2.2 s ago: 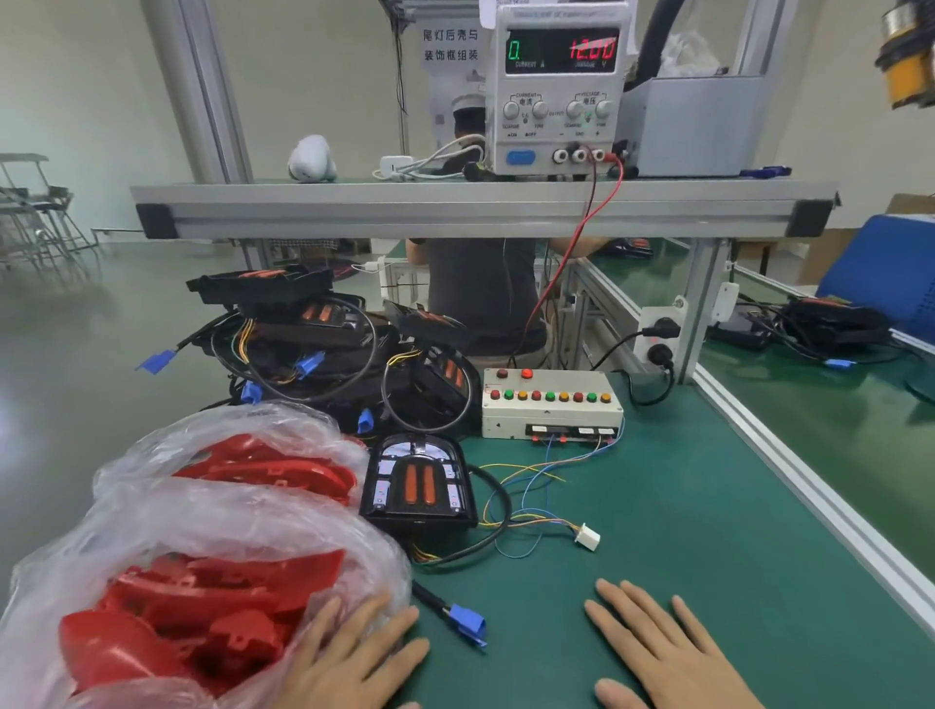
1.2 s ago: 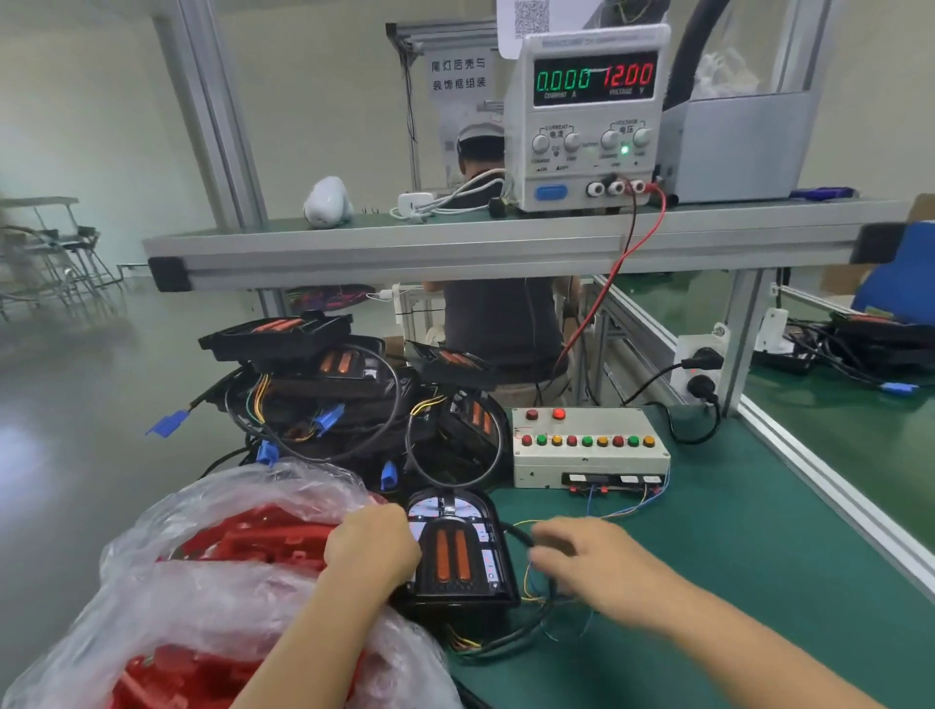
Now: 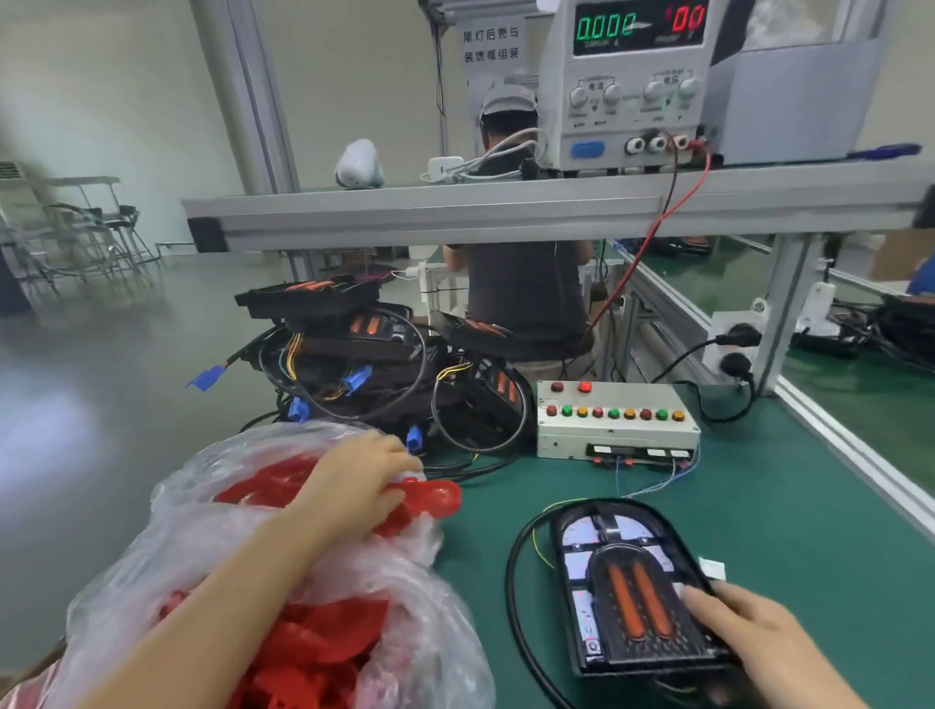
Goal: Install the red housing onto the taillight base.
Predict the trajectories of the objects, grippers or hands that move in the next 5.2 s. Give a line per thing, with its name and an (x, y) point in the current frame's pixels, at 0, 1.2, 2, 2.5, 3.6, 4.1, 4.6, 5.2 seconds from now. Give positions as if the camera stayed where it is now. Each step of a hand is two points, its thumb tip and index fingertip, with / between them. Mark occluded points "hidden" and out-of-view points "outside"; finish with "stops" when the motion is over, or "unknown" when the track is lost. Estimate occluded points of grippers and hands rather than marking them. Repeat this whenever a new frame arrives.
black taillight base with cable: (631, 589) (605, 576) (599, 575) (603, 569) (618, 566) hidden hidden (633, 601)
curved red housing piece: (409, 500) (584, 476) (651, 537) (639, 522) (646, 526) hidden hidden (660, 544)
curved red housing piece: (314, 621) (314, 621) (314, 621) (314, 621) (314, 621) (314, 621) (447, 541) (562, 471)
left hand: (408, 488)/(426, 466) (592, 437)/(598, 444) (542, 504)/(546, 502) (598, 465)/(591, 479) (608, 480)/(598, 477) unknown
right hand: (671, 593)/(662, 600) (647, 553)/(610, 508) (650, 559)/(646, 522) (629, 573)/(622, 499) (641, 607)/(634, 591) unknown

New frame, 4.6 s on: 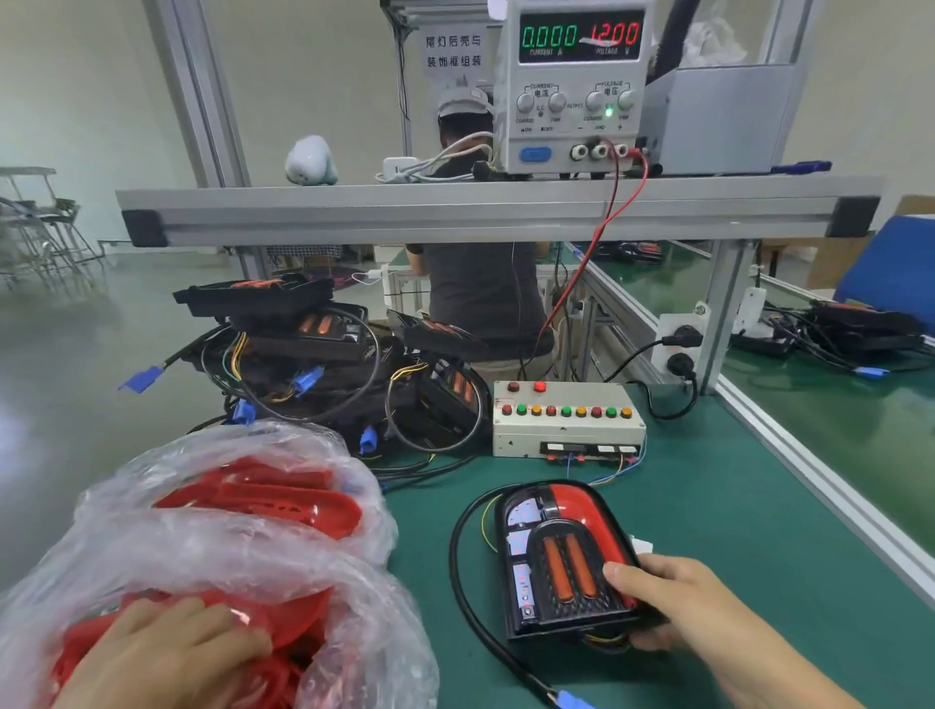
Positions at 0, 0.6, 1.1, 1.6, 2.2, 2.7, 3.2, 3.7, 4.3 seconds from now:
black taillight base with cable: hidden (560, 586) (560, 586) (569, 565) (593, 516) (592, 521) (581, 530) (619, 532) (628, 539)
curved red housing piece: hidden (597, 534) (597, 534) (581, 509) (613, 492) (620, 498) (607, 496) (644, 500) (656, 508)
curved red housing piece: (376, 538) (507, 466) (554, 489) (599, 490) (534, 514) (532, 506) (532, 523) (561, 531) (563, 536)

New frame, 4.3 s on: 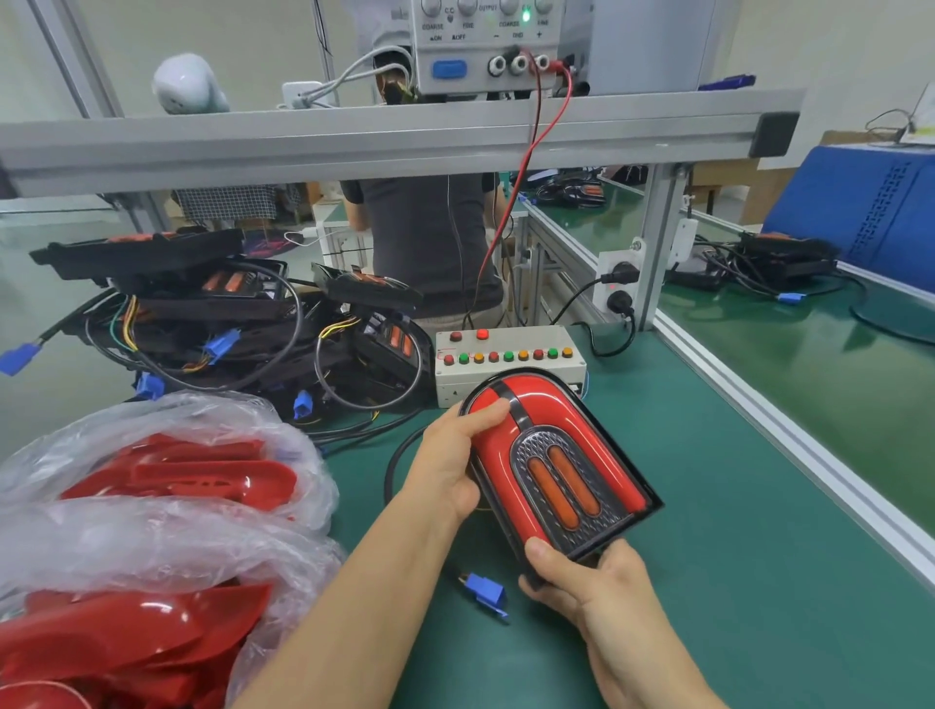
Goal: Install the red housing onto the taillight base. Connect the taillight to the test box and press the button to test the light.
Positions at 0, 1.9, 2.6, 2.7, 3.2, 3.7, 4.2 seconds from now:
black taillight base with cable: (560, 471) (739, 375) (672, 445) (669, 447) (694, 437) stops
curved red housing piece: (589, 439) (797, 359) (700, 430) (701, 433) (705, 423) stops
curved red housing piece: (505, 477) (691, 356) (621, 441) (618, 443) (631, 460) stops
white test connector with wires: hidden (595, 470) (595, 470) (595, 470) (595, 470) (554, 397) (540, 387)
left hand: (517, 410)/(508, 400) (449, 430)/(467, 414) (518, 403)/(531, 396) (535, 406)/(550, 397) (583, 420)/(591, 392) (523, 414)/(546, 406) (522, 384)/(533, 386)
right hand: (522, 553)/(538, 508) (848, 292)/(787, 309) (671, 400)/(682, 409) (665, 398)/(688, 403) (575, 404)/(560, 379) (623, 386)/(616, 366) (570, 395)/(559, 380)

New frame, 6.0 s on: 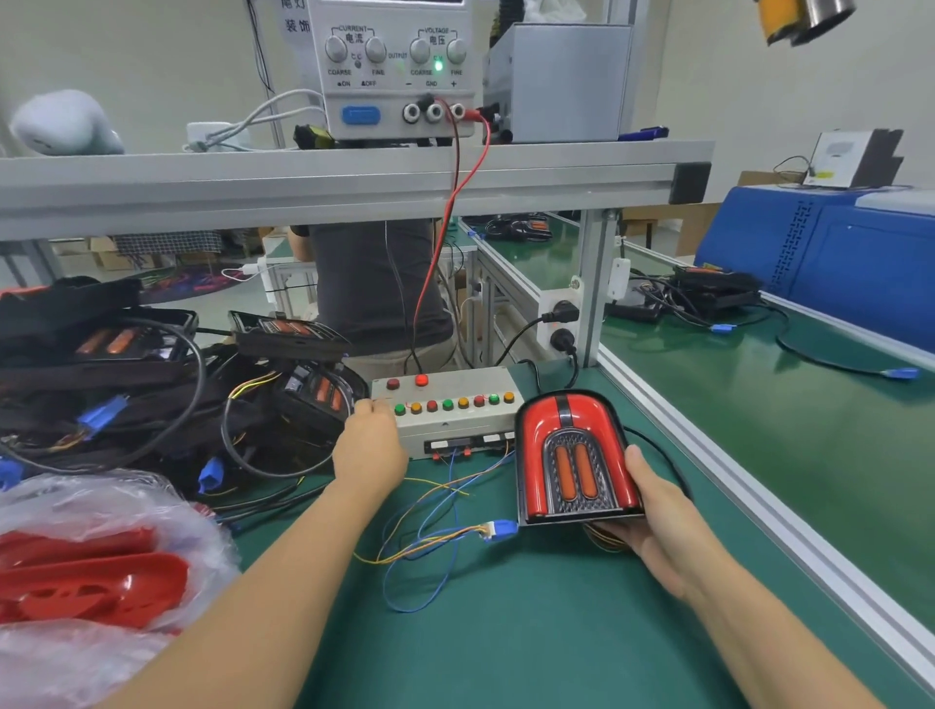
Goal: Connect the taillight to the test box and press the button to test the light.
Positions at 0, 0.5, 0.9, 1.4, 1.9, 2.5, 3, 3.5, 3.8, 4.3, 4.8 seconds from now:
black taillight base with cable: (576, 460) (578, 458) (577, 461) (579, 459) (585, 459) (602, 450) (608, 450) (607, 446) (608, 449) (608, 468) (620, 462)
curved red housing piece: (609, 443) (612, 441) (614, 444) (613, 443) (616, 445) (631, 433) (636, 437) (633, 433) (633, 436) (636, 458) (637, 455)
curved red housing piece: (535, 453) (536, 451) (540, 456) (537, 456) (538, 454) (551, 440) (556, 444) (553, 439) (553, 442) (561, 467) (566, 435)
white test connector with wires: (486, 531) (486, 531) (486, 531) (486, 531) (486, 531) (486, 531) (486, 531) (486, 531) (486, 531) (486, 531) (488, 483)
left hand: (388, 446)/(382, 413) (390, 435)/(382, 413) (449, 447)/(444, 375) (491, 450)/(481, 384) (496, 453)/(491, 388) (483, 449)/(492, 391) (489, 436)/(494, 382) (477, 433)/(496, 389) (475, 434)/(496, 389) (502, 555)/(502, 503) (492, 498)/(488, 506)
right hand: (626, 447)/(584, 466) (632, 448)/(593, 460) (628, 452)/(587, 473) (627, 454)/(585, 471) (627, 451)/(584, 469) (653, 446)/(603, 452) (653, 452)/(610, 453) (655, 449)/(612, 449) (657, 451)/(614, 449) (644, 458)/(615, 480) (498, 503)/(490, 440)

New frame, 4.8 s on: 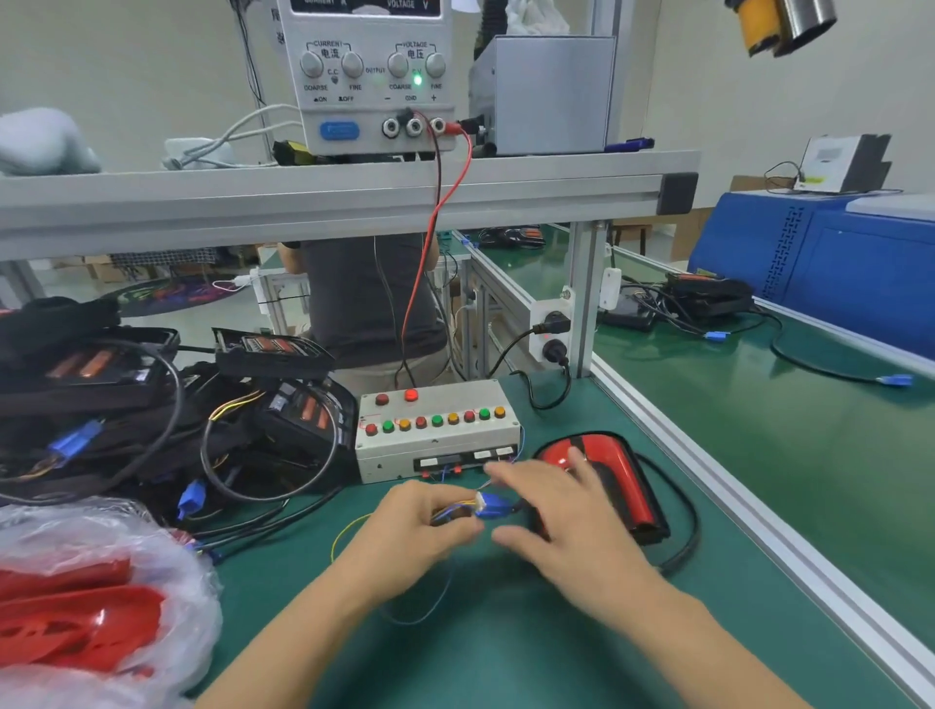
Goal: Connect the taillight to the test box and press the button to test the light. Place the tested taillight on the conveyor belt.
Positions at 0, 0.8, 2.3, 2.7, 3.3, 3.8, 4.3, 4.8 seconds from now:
black taillight base with cable: (614, 485) (614, 485) (729, 430) (874, 414) hidden hidden hidden (809, 453)
curved red housing piece: (628, 475) hidden (757, 412) hidden hidden hidden hidden hidden
curved red housing piece: (555, 455) (555, 455) (683, 404) (855, 394) hidden hidden hidden (801, 436)
white test connector with wires: (476, 506) (402, 477) hidden (456, 585) stops
left hand: (480, 521)/(477, 529) (404, 469)/(404, 465) (554, 508)/(544, 489) (432, 568)/(465, 555) unknown
right hand: (485, 528)/(477, 460) (542, 434)/(534, 441) (741, 436)/(741, 431) (928, 414)/(934, 416) unknown

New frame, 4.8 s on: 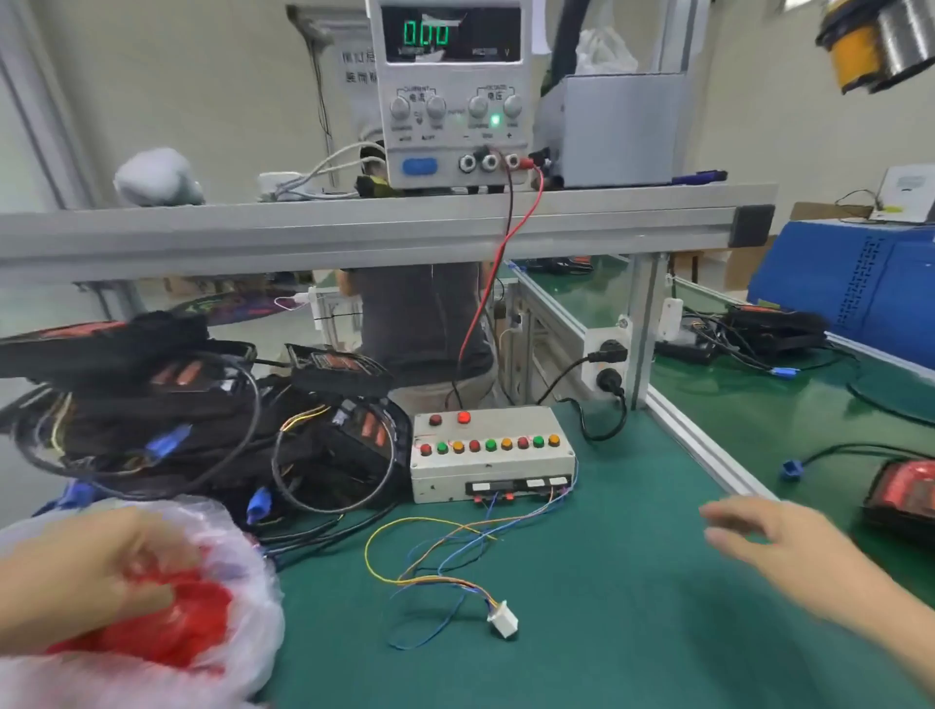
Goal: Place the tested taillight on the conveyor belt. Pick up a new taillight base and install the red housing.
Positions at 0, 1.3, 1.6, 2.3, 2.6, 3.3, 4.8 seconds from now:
black taillight base with cable: (95, 348) (103, 343) (118, 340) (582, 469) (604, 539) (583, 571) (569, 590)
curved red housing piece: (161, 621) (161, 621) (161, 621) (161, 621) (161, 621) (140, 612) (604, 546)

